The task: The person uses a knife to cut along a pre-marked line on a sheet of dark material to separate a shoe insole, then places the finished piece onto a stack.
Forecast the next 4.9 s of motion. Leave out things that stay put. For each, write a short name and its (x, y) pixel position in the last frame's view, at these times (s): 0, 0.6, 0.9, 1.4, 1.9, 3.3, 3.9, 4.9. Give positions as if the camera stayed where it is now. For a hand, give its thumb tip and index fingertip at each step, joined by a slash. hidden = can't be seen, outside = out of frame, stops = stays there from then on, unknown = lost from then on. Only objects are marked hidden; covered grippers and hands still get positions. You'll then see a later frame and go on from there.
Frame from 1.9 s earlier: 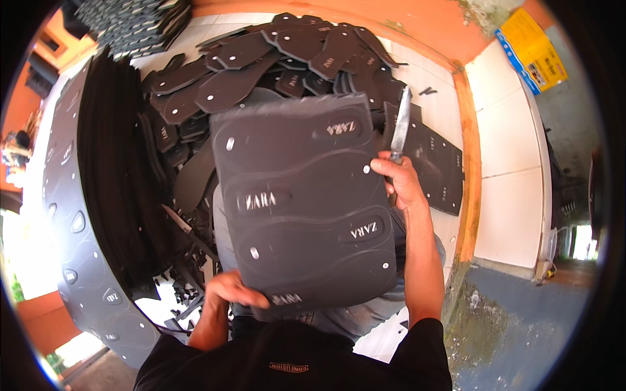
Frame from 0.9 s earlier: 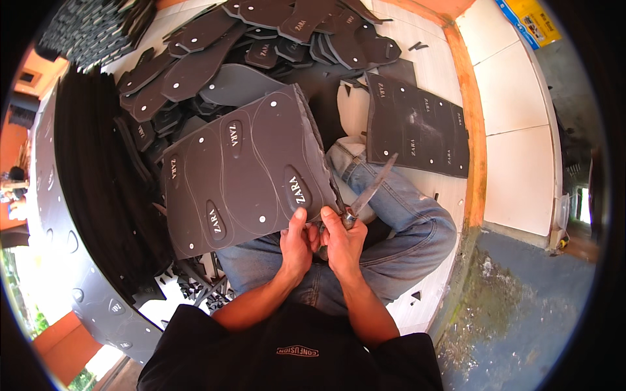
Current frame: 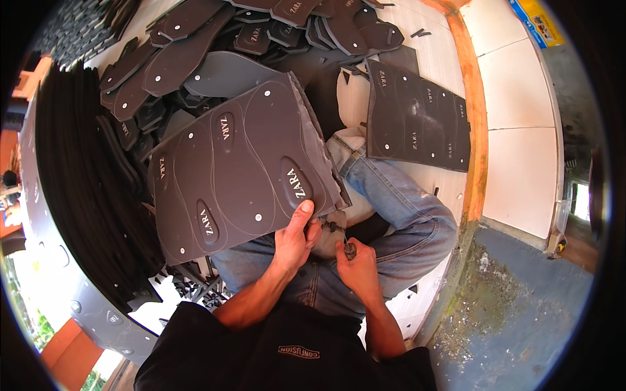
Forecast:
knife: (347, 242) (341, 229) (338, 218) hidden hidden (414, 130) (386, 219) (349, 299)
dark ZARA-printed foam sheet: (245, 168) (237, 173) (235, 178) (236, 184) (237, 188) (317, 189) (347, 175) (338, 201)
left hand: (307, 201)/(312, 214) (304, 204)/(307, 219) (303, 207)/(307, 224) (305, 207)/(309, 228) (303, 213)/(310, 233) (294, 287)/(290, 292) (294, 222)/(296, 214) (296, 257)/(299, 251)
right hand: (340, 244)/(346, 254) (336, 228)/(341, 232) (331, 223)/(334, 223) (308, 207)/(312, 196) (300, 187)/(303, 180) (396, 160)/(384, 155) (362, 237)/(361, 241) (344, 304)/(343, 299)

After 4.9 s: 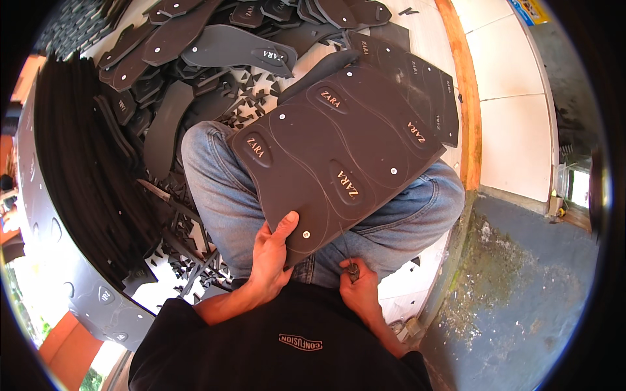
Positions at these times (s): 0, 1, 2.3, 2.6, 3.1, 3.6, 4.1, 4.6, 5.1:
knife: (351, 266) (342, 235) hidden hidden hidden hidden (385, 99) (370, 226) (339, 223)
dark ZARA-printed foam sheet: (335, 161) (327, 156) (316, 153) (314, 153) (326, 136) (340, 103) stops
dark ZARA insole: hidden hidden hidden hidden (281, 188) (280, 188) (290, 209) (252, 209) (279, 233)
left hand: (294, 212)/(297, 210) (294, 214)/(298, 209) (291, 216)/(299, 211) (291, 216)/(298, 211) (290, 217)/(297, 210) (287, 223)/(294, 216) (247, 238)/(264, 226) (233, 151)/(233, 150) (285, 173)/(283, 177)
right hand: (346, 272)/(345, 266) (337, 240)/(340, 239) (328, 198)/(328, 177) (327, 194)/(327, 176) (309, 181)/(311, 166) (284, 161)/(288, 151) (372, 123)/(344, 135) (352, 228)/(355, 237) (332, 225)/(343, 231)

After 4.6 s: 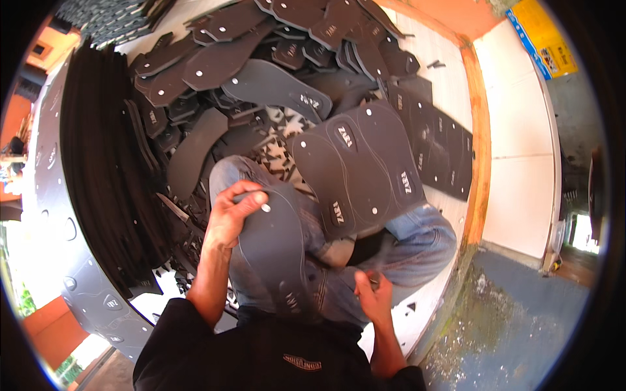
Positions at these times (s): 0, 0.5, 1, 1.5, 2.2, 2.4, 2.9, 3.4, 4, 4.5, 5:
knife: (376, 274) (348, 267) (392, 176) (449, 196) (374, 263) (365, 243) (352, 265) (351, 263) (406, 237) (376, 261) (369, 239)
dark ZARA insole: (274, 249) (297, 275) (318, 268) (330, 199) (321, 213) (314, 224) (300, 254) (305, 278) (307, 170) (319, 207) (311, 212)
left hand: (263, 194)/(262, 192) (310, 223)/(305, 224) (326, 226)/(330, 232) (345, 216)/(355, 214) (348, 233)/(347, 236) (336, 248)/(334, 248) (276, 186)/(283, 190) (316, 219)/(317, 223) (320, 208)/(319, 198) (353, 233)/(350, 226) (345, 248)/(344, 239)
right hand: (360, 274)/(361, 282) (341, 269)/(350, 275) (368, 200)/(361, 214) (408, 207)/(404, 215) (370, 264)/(374, 275) (361, 246)/(366, 251) (336, 279)/(339, 287) (342, 259)/(353, 269) (388, 245)/(392, 263) (370, 265)/(376, 278) (366, 242)/(369, 247)

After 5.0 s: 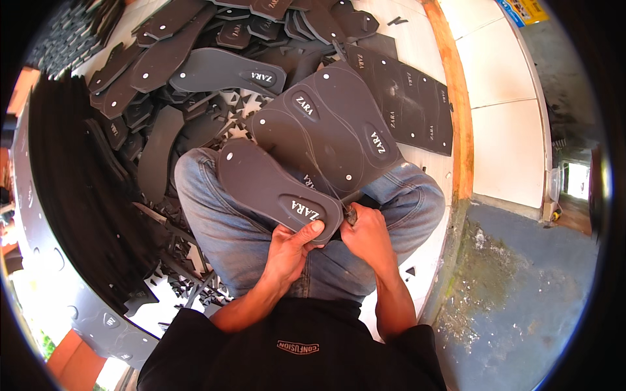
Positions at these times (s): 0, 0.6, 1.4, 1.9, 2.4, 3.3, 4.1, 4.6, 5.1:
knife: (348, 210) (379, 196) (350, 257) (345, 253) (337, 238) hidden hidden hidden (248, 128)
dark ZARA-printed foam sheet: (328, 127) (322, 133) (306, 165) (303, 166) (297, 162) (292, 163) (280, 163) (293, 148) (307, 142)
dark ZARA insole: (277, 191) outside stops
dark ZARA insole: hidden hidden hidden hidden hidden hidden hidden (263, 197) (250, 209)
left hand: (320, 223)/(318, 214) (283, 176)/(284, 175) (291, 205)/(298, 214) (296, 208)/(302, 221) (297, 210)/(301, 225) (302, 206)/(306, 223) (290, 214)/(296, 230) (286, 217)/(294, 234) (263, 248)/(270, 261)
right hand: (345, 213)/(350, 218) (365, 206)/(371, 222) (342, 270)/(355, 279) (342, 261)/(350, 269) (336, 247)/(341, 251) (299, 222)/(302, 208) (296, 191)/(300, 177) (292, 166)/(297, 152) (264, 146)/(272, 131)

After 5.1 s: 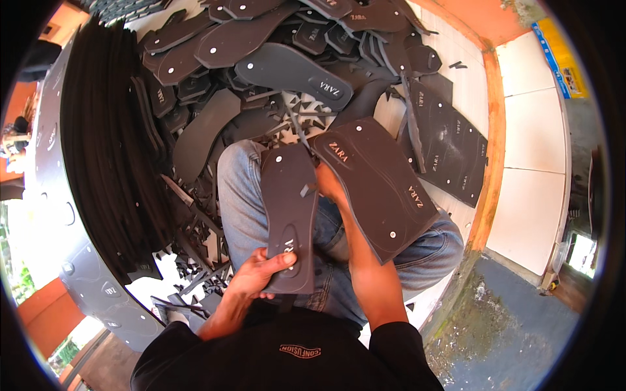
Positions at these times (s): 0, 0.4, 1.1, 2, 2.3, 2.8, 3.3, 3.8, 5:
knife: (301, 135) (347, 153) (363, 263) (453, 207) (400, 257) (377, 241) (365, 264) (357, 261) (388, 268)
dark ZARA insole: (290, 217) (282, 230) (323, 281) (369, 174) (347, 202) (334, 215) (302, 244) (309, 278) (351, 213)
left hand: (295, 259)/(295, 271) (284, 287)/(282, 288) (329, 223)/(327, 227) (359, 250)/(364, 222) (354, 223)/(354, 217) (339, 241)/(339, 231) (287, 172)/(292, 177) (328, 213)/(326, 219) (364, 246)/(364, 238)
right hand: (313, 157)/(324, 144) (316, 170)/(306, 181) (358, 266)/(369, 273) (415, 210)/(412, 228) (387, 253)/(390, 272) (370, 241)/(375, 255) (344, 281)/(348, 290) (347, 261)/(358, 272) (382, 273)/(385, 284)

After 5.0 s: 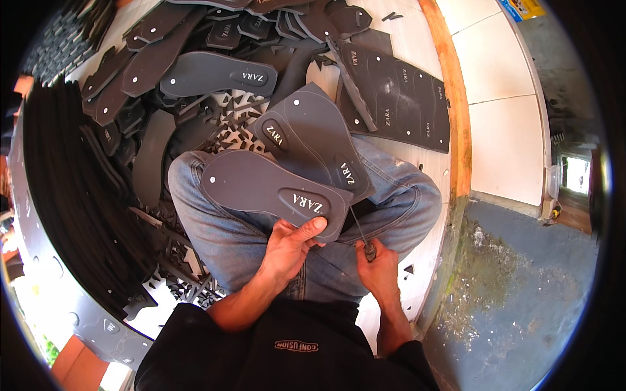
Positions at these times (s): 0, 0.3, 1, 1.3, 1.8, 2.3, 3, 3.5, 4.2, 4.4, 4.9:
knife: (364, 239) (339, 221) (377, 183) (405, 171) (401, 206) (395, 208) (361, 231) (352, 210) (380, 116) (377, 153) (383, 209)
dark ZARA-printed foam sheet: (313, 137) (313, 137) (311, 151) (307, 156) (284, 158) (287, 158) (284, 165) (278, 169) (286, 182) (307, 205) (288, 190)
dark ZARA insole: (276, 193) (258, 207) (163, 13) stops
left hand: (321, 223)/(322, 214) (314, 247)/(314, 231) (287, 176)/(286, 176) (319, 196)/(322, 205) (322, 182)/(326, 193) (328, 177)/(334, 187) (323, 190)/(327, 199) (318, 200)/(322, 211) (319, 261)/(322, 242) (300, 285)/(313, 266) (282, 214)/(286, 209)
right hand: (358, 246)/(365, 256) (340, 227)/(347, 232) (359, 199)/(358, 200) (367, 188)/(366, 183) (372, 214)/(364, 213) (376, 207)/(379, 222) (357, 236)/(363, 248) (345, 215)/(352, 221) (355, 136)/(349, 148) (367, 182)/(358, 190) (364, 220)/(367, 233)

